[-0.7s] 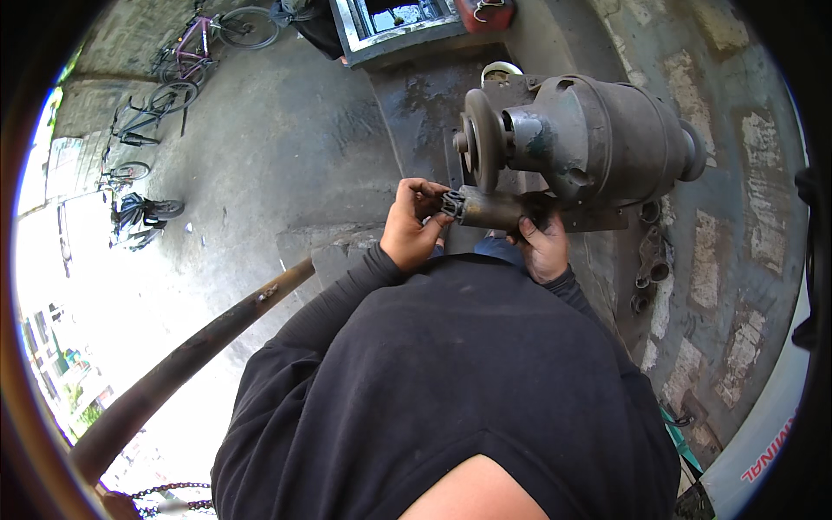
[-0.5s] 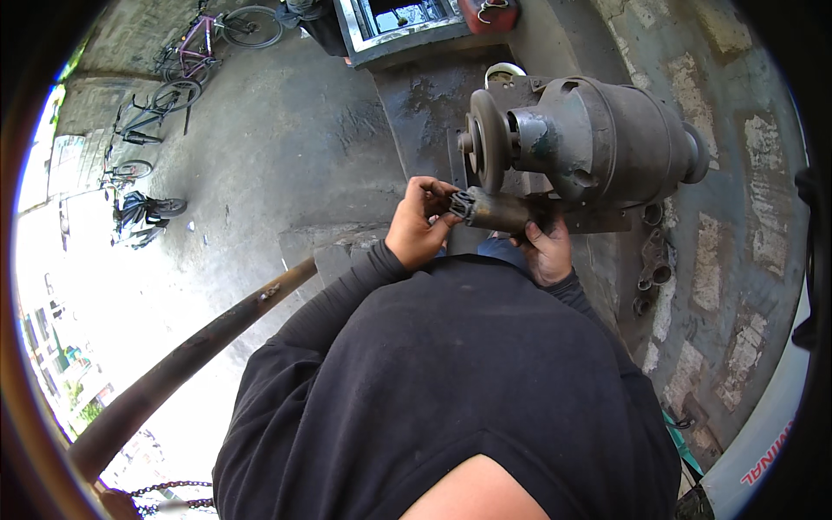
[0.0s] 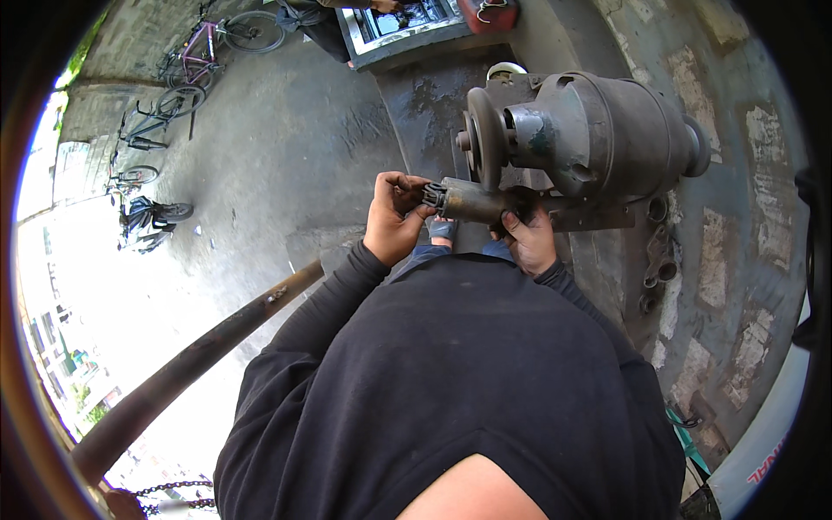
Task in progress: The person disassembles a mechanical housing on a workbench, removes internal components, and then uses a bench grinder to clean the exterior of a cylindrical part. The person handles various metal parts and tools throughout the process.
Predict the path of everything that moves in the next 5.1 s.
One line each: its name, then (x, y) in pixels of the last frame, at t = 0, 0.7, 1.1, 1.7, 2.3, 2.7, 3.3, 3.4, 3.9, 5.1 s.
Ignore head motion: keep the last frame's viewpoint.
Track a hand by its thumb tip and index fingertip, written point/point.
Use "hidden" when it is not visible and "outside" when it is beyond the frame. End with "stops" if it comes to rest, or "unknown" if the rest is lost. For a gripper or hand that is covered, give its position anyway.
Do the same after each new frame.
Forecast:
cylindrical metal shaft with splined end: (477, 203) (502, 210) (508, 211) (494, 214) (491, 218) (484, 207) (482, 198) (481, 197) (479, 201) (493, 207)
left hand: (426, 208)/(410, 185) (456, 204)/(442, 179) (463, 204)/(450, 179) (444, 213)/(443, 190) (445, 210)/(451, 208) (430, 196)/(441, 203) (426, 189)/(430, 201) (425, 188)/(430, 202) (423, 181)/(433, 199) (436, 188)/(446, 201)
right hand: (507, 210)/(506, 192) (529, 216)/(530, 199) (534, 216)/(534, 200) (512, 228)/(523, 203) (514, 223)/(523, 197) (518, 195)/(513, 192) (516, 185)/(510, 185) (515, 184)/(509, 185) (513, 183)/(506, 183) (529, 194)/(522, 194)

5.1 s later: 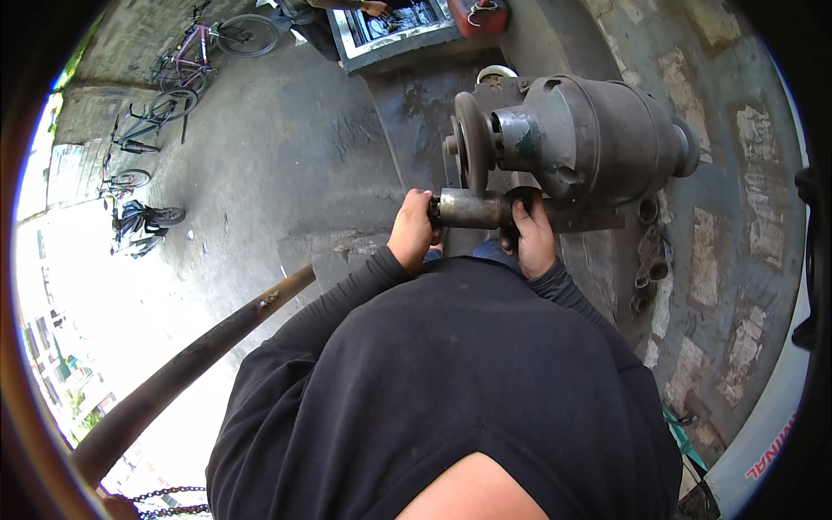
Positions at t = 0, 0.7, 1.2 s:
left hand: (424, 192)/(434, 205) (423, 195)/(433, 195) (409, 191)/(419, 190)

